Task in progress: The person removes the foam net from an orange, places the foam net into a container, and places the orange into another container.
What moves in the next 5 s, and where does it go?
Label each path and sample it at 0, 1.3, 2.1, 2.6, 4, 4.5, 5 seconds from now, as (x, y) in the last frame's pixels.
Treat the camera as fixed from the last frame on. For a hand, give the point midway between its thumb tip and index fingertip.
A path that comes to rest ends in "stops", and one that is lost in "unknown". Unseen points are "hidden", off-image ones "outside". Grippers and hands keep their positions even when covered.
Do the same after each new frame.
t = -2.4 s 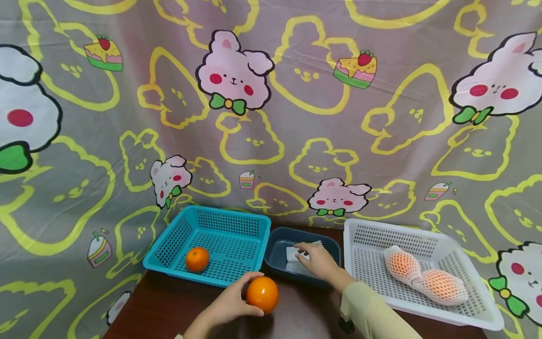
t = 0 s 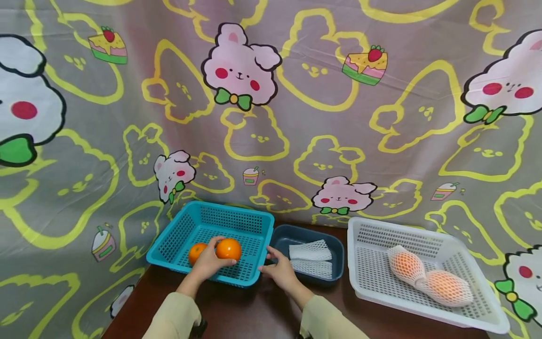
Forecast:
glossy orange: (228, 250) (230, 258) (227, 256) (226, 259) (229, 263) stops
left hand: (229, 250) (232, 257) (228, 256) (229, 258) (236, 260) (247, 248) (273, 248)
right hand: (262, 259) (263, 256) (263, 256) (263, 256) (270, 259) (299, 255) (342, 252)

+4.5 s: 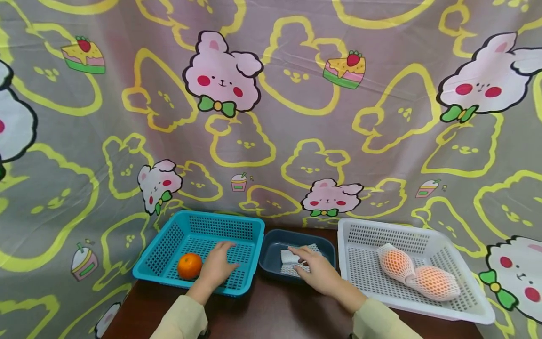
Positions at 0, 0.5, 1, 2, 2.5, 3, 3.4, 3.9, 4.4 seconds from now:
deep-colored orange: (395, 264) (395, 264) (395, 264) (395, 261) (395, 261) (395, 261) (393, 262) (386, 261) (384, 258)
white foam net sleeve: (396, 265) (396, 265) (396, 265) (393, 259) (392, 259) (392, 259) (390, 260) (384, 259) (382, 257)
left hand: (238, 255) (264, 254) (291, 259) (334, 269) (338, 270) (344, 269) stops
right hand: (290, 259) (333, 253) (367, 246) (393, 252) (392, 258) (393, 261) (392, 264) (382, 263) (381, 260)

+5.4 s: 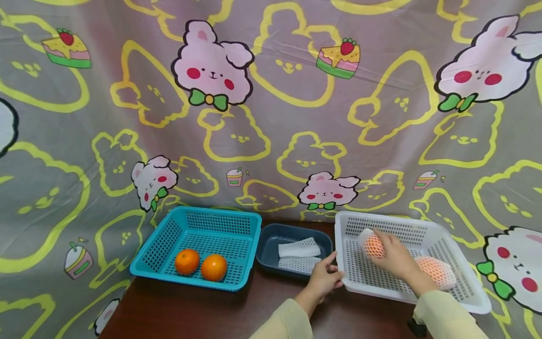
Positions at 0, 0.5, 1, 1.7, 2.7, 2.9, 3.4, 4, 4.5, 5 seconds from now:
deep-colored orange: (374, 247) (368, 250) (361, 255) (346, 264) (310, 286) (306, 293) (297, 297) (295, 303) stops
white foam net sleeve: (372, 245) (365, 248) (358, 253) (343, 262) (309, 284) (305, 291) (296, 295) (294, 301) stops
left hand: (341, 264) (341, 264) (341, 264) (330, 267) (299, 279) (296, 285) (287, 289) (283, 293) stops
right hand: (372, 245) (364, 248) (357, 253) (342, 262) (307, 286) (303, 293) (295, 299) (295, 304) (294, 301) (296, 305)

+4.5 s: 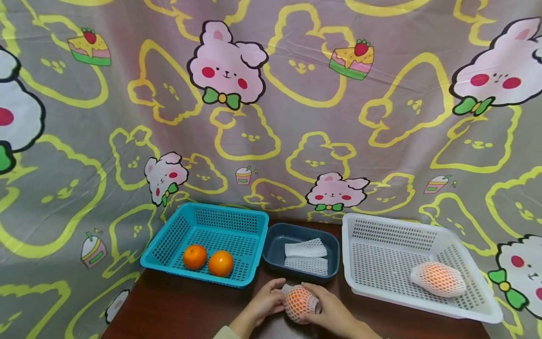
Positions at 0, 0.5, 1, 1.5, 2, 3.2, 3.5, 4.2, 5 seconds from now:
deep-colored orange: (300, 303) (300, 303) (298, 300) (299, 300) (300, 311) (300, 311) (299, 310) (296, 310) (298, 314)
left hand: (286, 291) (288, 294) (287, 292) (289, 291) (295, 296) (302, 301) stops

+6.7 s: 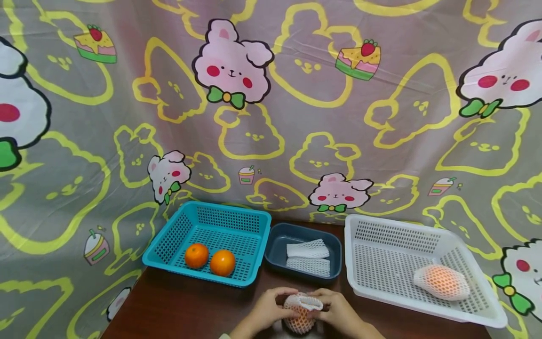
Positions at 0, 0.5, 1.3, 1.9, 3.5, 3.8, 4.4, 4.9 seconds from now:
deep-colored orange: (299, 318) (302, 316) (298, 314) (296, 311) (285, 313) (281, 311) stops
white foam net sleeve: (302, 312) (303, 310) (301, 306) (300, 302) (292, 306) (288, 303) (283, 292) (288, 284)
left hand: (299, 303) (301, 303) (299, 305) (297, 299) (288, 313) (284, 310) (283, 308) (282, 303)
right hand: (306, 311) (309, 304) (304, 308) (303, 303) (298, 307) (295, 304) (288, 291) (295, 280)

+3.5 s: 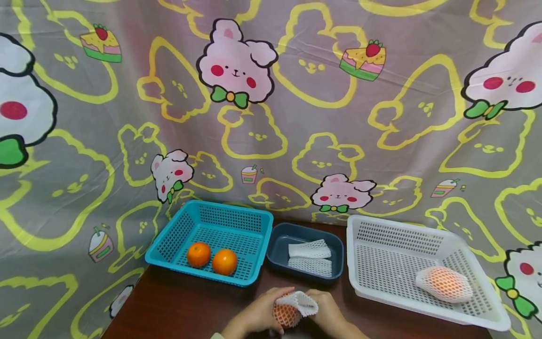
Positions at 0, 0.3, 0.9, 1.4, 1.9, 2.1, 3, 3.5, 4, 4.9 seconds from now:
white foam net sleeve: (294, 306) (290, 303) (285, 292) (290, 284) (298, 272) (301, 264) (294, 252) (287, 246) (289, 242) (282, 246)
left hand: (289, 313) (286, 309) stops
right hand: (300, 307) (297, 304) (290, 291) (297, 280) (305, 269) (308, 265) (302, 250) (295, 244) (296, 239) (290, 241)

